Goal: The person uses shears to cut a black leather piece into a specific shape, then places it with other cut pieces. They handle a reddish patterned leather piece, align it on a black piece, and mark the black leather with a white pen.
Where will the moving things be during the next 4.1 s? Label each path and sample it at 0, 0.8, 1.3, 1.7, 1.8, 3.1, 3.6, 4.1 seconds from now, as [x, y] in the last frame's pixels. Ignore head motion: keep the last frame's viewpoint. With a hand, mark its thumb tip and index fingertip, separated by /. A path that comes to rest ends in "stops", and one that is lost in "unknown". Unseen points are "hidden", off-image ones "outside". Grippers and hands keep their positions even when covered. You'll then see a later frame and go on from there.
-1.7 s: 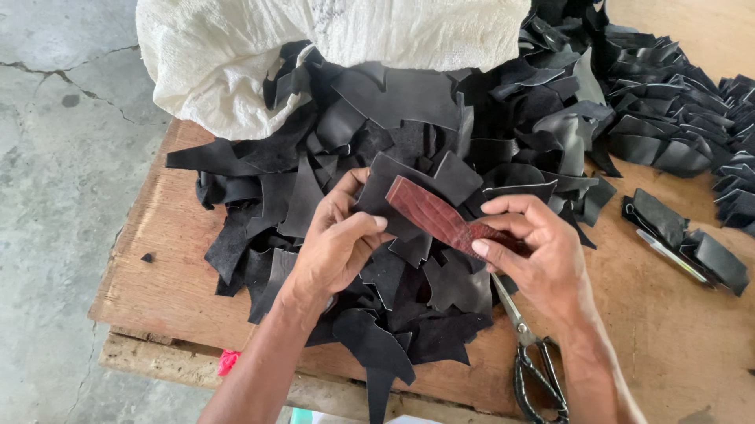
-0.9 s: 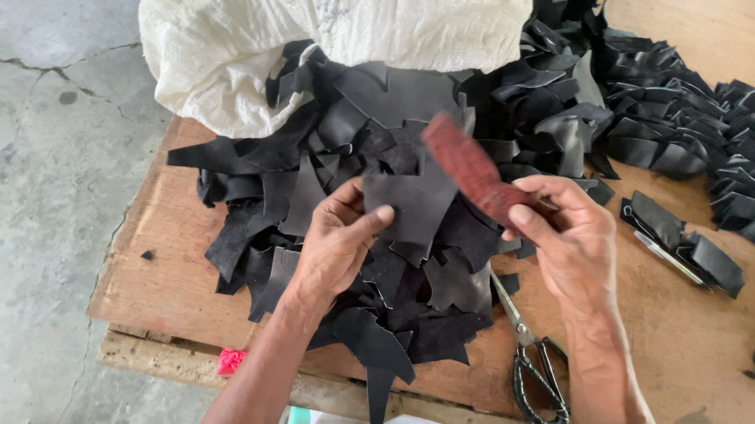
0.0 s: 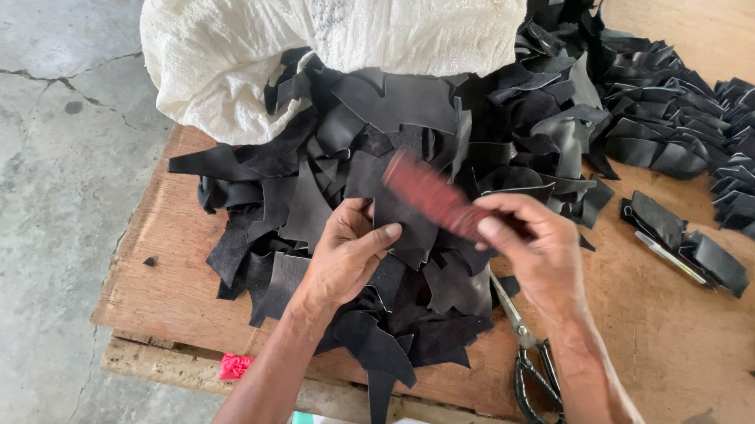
reddish patterned leather strip: [458, 213] [474, 198] [473, 210] [437, 212] [435, 210] [430, 219] stops
notched black leather piece: [389, 203] [379, 209] [381, 207] [391, 208] [389, 208] [396, 217] [403, 225] [402, 225]
left hand: [394, 227]/[392, 202] [406, 236]/[397, 233] [405, 233]/[402, 223] [406, 227]/[411, 213] [406, 226]/[411, 215] [403, 227]/[413, 225] [405, 231]/[411, 220] [408, 227]/[408, 226]
right hand: [490, 222]/[489, 205] [520, 216]/[532, 201] [507, 225]/[511, 210] [471, 230]/[475, 221] [469, 228]/[473, 219] [447, 225]/[454, 192] stops

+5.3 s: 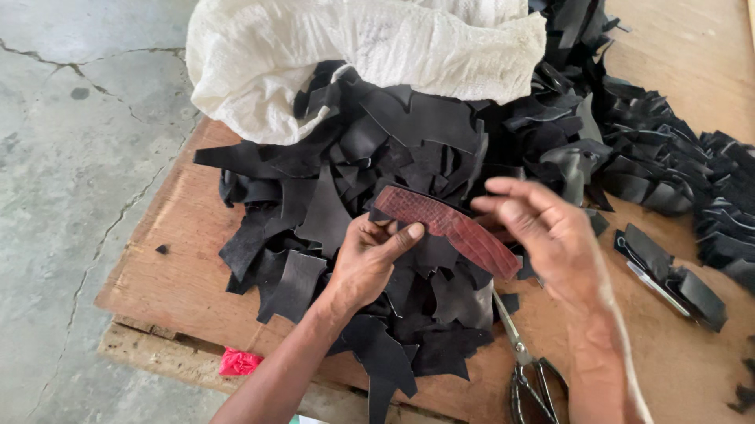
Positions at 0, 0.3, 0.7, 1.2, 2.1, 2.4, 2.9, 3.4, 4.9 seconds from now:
reddish patterned leather strip: [448, 225] [451, 226] [452, 227] [451, 225] [463, 261] [393, 229] [317, 157] [243, 141] [420, 251]
notched black leather piece: [420, 228] [422, 228] [424, 231] [421, 229] [451, 279] [381, 258] [324, 197] [269, 177] [401, 269]
T-shaped black leather scrap: [380, 358] [380, 358] [380, 358] [380, 358] [380, 358] [380, 358] [396, 309] [412, 325] [412, 325]
left hand: [420, 229]/[402, 244] [420, 231]/[421, 229] [423, 232]/[422, 234] [421, 230]/[418, 234] [469, 266]/[466, 249] [375, 234]/[378, 219] [299, 175]/[304, 164] [223, 165]/[230, 151] [416, 253]/[431, 222]
right hand: [503, 209]/[492, 185] [504, 216]/[496, 188] [475, 228]/[475, 200] [470, 228]/[474, 194] [472, 256]/[479, 210] [467, 392]/[448, 358] [429, 337]/[386, 324] [370, 245]/[374, 219] [511, 239]/[486, 226]

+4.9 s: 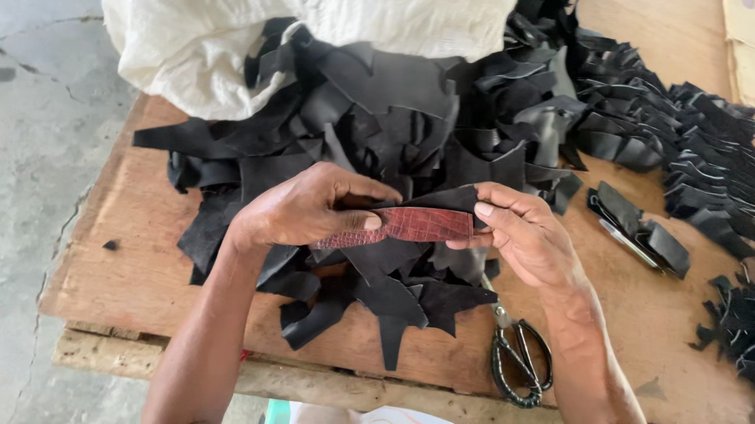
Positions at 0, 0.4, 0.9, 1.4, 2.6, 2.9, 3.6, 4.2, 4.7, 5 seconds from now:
reddish patterned leather strip: [392, 226] [419, 230] [426, 233] [432, 230] [472, 231] [536, 260] [591, 326] [577, 308] [557, 306] [558, 302]
notched black leather piece: [372, 247] [400, 253] [410, 257] [414, 254] [457, 254] [514, 280] [561, 331] [562, 317] [538, 302] [538, 297]
small black leather piece: [446, 200] [473, 208] [478, 210] [480, 209] [523, 212] [581, 256] [612, 329] [589, 311] stops
black-handled shears: [501, 316] [501, 316] [501, 316] [501, 316] [501, 316] [519, 315] [642, 360] stops
left hand: [385, 230]/[400, 195] [407, 233]/[419, 209] [421, 236]/[427, 217] [419, 231]/[426, 219] [456, 232]/[459, 210] [516, 262]/[527, 246] [573, 315]/[577, 306] [553, 318]/[565, 314] [534, 390]/[545, 334] [546, 354]/[557, 308]
right hand: [485, 206]/[460, 195] [516, 215]/[482, 203] [522, 220]/[488, 207] [530, 230]/[489, 206] [418, 326]/[434, 276] [528, 332]/[540, 315] [636, 355]/[640, 344] [580, 346]/[582, 314] [576, 346]/[576, 308] [576, 344]/[575, 309]

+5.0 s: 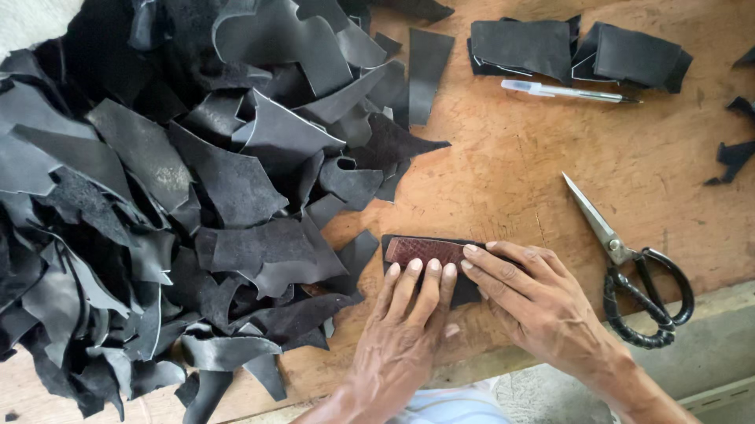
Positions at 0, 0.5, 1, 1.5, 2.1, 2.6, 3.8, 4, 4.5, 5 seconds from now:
reddish patterned leather strip: [454, 254] [457, 259] [471, 264] stops
notched black leather piece: [425, 261] [428, 263] [436, 264] [435, 263] [438, 262] [437, 261] [436, 261] [436, 260] [442, 259] [436, 264]
small black leather piece: [485, 252] [482, 252] [516, 259] [515, 259] [517, 258] [517, 258] [515, 258] [515, 258] [512, 256] [499, 254]
left hand: [455, 327]/[447, 270] [435, 319]/[452, 263] [449, 305]/[476, 265] [449, 307]/[475, 268] [451, 306]/[477, 269] [446, 305]/[477, 270] [436, 309]/[481, 273] [432, 310]/[481, 273] [445, 311]/[496, 269] [428, 321]/[470, 272]
right hand: [491, 298]/[467, 264] [495, 302]/[487, 257] [535, 308]/[563, 245] [536, 311]/[565, 244] [541, 311]/[569, 245] [541, 311]/[569, 245] [539, 311]/[565, 250] [540, 310]/[564, 251] [536, 314]/[524, 270] [529, 305]/[505, 270]

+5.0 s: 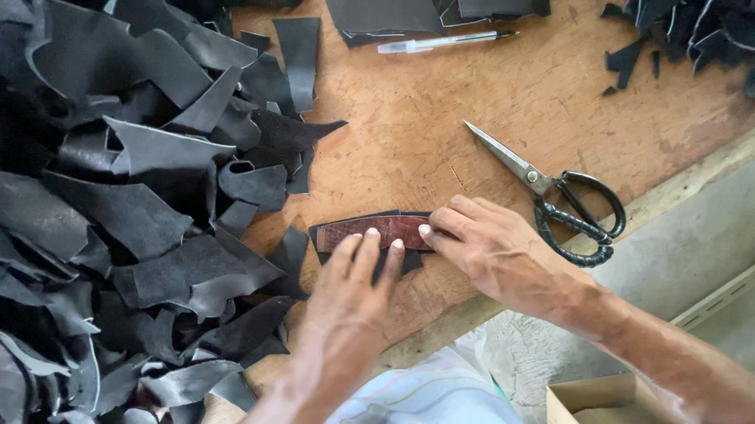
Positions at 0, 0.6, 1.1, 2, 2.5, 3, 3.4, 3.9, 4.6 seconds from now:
reddish patterned leather strip: [395, 232] [379, 234] [385, 238] [347, 237] [348, 251] [358, 251] [359, 251] [355, 246] [355, 236]
notched black leather piece: [360, 241] [354, 241] [353, 247] [331, 243] [327, 246] [333, 241] [334, 241] [332, 241] [337, 246]
small black leather piece: [419, 216] [409, 219] [435, 225] [442, 227] [445, 228] [445, 228] [445, 228] [445, 228] hidden
white pen: [444, 42] [444, 42] [444, 42] [364, 175] [350, 199] [346, 215] [346, 216] [352, 207] [367, 192]
left hand: [366, 298]/[393, 240] [413, 293]/[407, 243] [414, 293]/[408, 246] [410, 302]/[404, 264] [408, 302]/[400, 258] [415, 307]/[412, 267] [414, 305]/[415, 264] [415, 297]/[405, 255] [413, 296]/[404, 246]
right hand: [454, 256]/[422, 229] [436, 248]/[404, 237] [477, 98]/[459, 63] [301, 237]/[305, 228] [286, 246]/[290, 234] [287, 262]/[289, 253] [285, 259]/[288, 253] [293, 240]/[292, 234] [312, 235]/[312, 226]

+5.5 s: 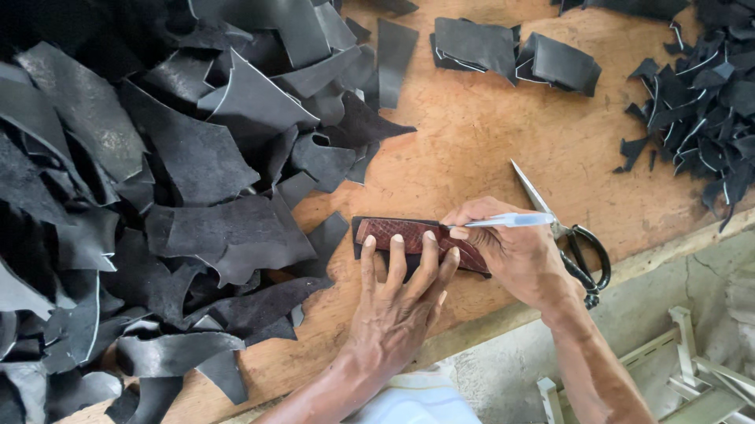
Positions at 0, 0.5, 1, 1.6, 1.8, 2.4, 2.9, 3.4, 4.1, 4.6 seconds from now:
reddish patterned leather strip: [425, 240] [420, 239] [421, 239] [413, 237] [412, 237] [419, 237] [427, 240] [432, 240] [436, 241] [442, 246]
small black leather piece: [470, 253] [467, 254] [465, 254] [464, 253] [464, 253] [464, 251] [470, 245] [474, 247] [480, 241] [488, 246]
white pen: [501, 220] [485, 217] [490, 222] [463, 211] [464, 210] [497, 222] [524, 231] [514, 237] [545, 254] [568, 263]
left hand: [438, 298]/[452, 251] [437, 298]/[453, 250] [436, 300]/[454, 252] [436, 300]/[452, 251] [436, 301]/[450, 252] [436, 299]/[451, 248] [428, 304]/[456, 247] [427, 305]/[466, 246] [455, 305]/[481, 247] [452, 271]/[475, 251]
right hand: [453, 231]/[456, 223] [445, 230]/[447, 223] [451, 231]/[453, 224] [425, 217]/[413, 211] [421, 216]/[408, 214] [443, 230]/[447, 225] [471, 234]/[471, 229] [480, 237]/[476, 229] [503, 256]/[506, 248] [520, 265]/[530, 257]

